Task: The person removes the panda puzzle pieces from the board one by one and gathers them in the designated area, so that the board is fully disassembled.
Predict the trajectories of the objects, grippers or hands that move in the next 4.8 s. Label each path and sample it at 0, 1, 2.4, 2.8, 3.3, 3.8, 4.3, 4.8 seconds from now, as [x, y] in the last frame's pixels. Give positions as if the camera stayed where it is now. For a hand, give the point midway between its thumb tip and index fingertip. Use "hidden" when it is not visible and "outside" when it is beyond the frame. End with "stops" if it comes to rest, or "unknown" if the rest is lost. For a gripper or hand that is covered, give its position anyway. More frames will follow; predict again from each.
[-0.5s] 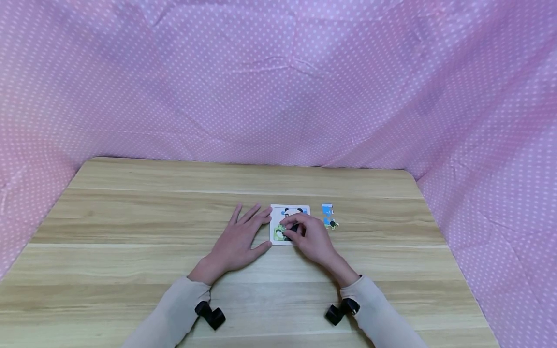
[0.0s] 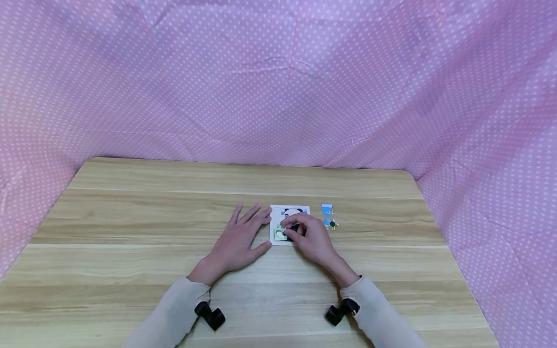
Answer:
green bamboo puzzle piece: [280, 234] [292, 231] [330, 242] stops
right hand: [281, 231] [294, 230] [337, 239] [338, 236] [337, 235] [337, 235] stops

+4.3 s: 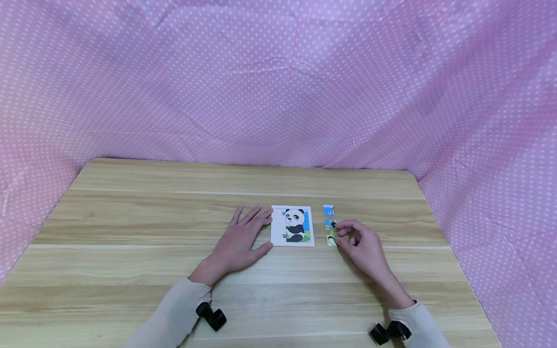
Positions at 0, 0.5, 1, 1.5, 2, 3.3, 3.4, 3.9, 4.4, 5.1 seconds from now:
right hand: [336, 237] [334, 237] [334, 237] [333, 234] [327, 229] [302, 217] [300, 216] [294, 214] [289, 214] [290, 216]

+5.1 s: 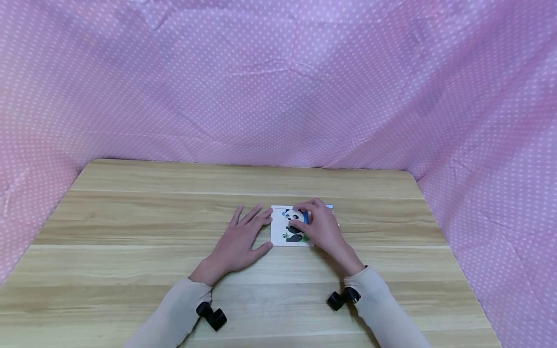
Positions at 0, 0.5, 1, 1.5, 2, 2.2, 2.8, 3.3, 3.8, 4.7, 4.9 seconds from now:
right hand: [290, 217] [289, 218] [288, 219] [289, 218] [289, 218] [289, 218] [291, 215] [292, 214] [294, 214] [299, 211] [303, 210]

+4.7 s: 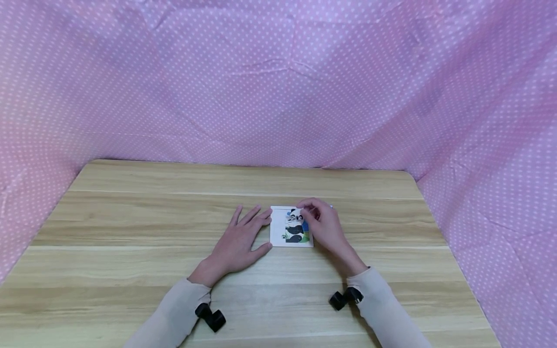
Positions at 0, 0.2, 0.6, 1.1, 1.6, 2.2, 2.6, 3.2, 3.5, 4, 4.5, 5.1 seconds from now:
panda head puzzle piece: [295, 214] [299, 214] [307, 211] [319, 209] [329, 206] [338, 207] [341, 207] stops
right hand: [298, 211] [302, 210] [310, 208] [321, 205] [332, 201] [344, 203] [347, 205] [348, 206] [348, 206] [347, 208] [347, 209] [350, 203]

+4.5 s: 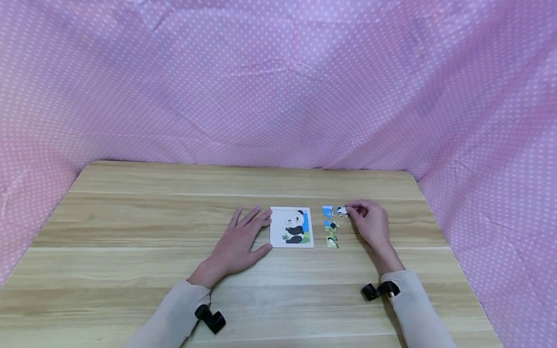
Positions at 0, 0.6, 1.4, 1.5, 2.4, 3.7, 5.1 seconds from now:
right hand: [348, 209] [350, 203] [342, 200] [339, 201] [310, 215] [289, 229] [289, 230]

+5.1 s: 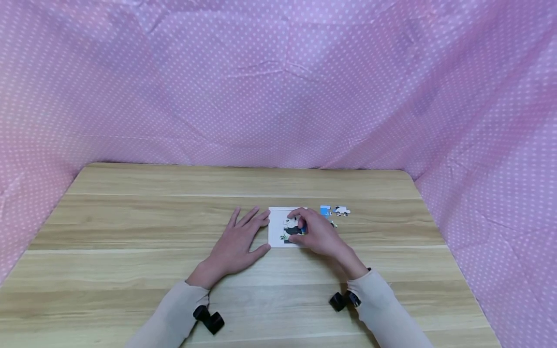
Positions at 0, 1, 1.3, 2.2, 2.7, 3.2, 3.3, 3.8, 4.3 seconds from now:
panda chin and chest puzzle piece: [291, 227] [292, 226] [291, 226] [292, 226] [292, 225] [294, 225] [295, 225] [302, 223] [313, 224]
right hand: [287, 230] [288, 229] [288, 229] [292, 221] [293, 219] [296, 221] [297, 220] [306, 219] [317, 222]

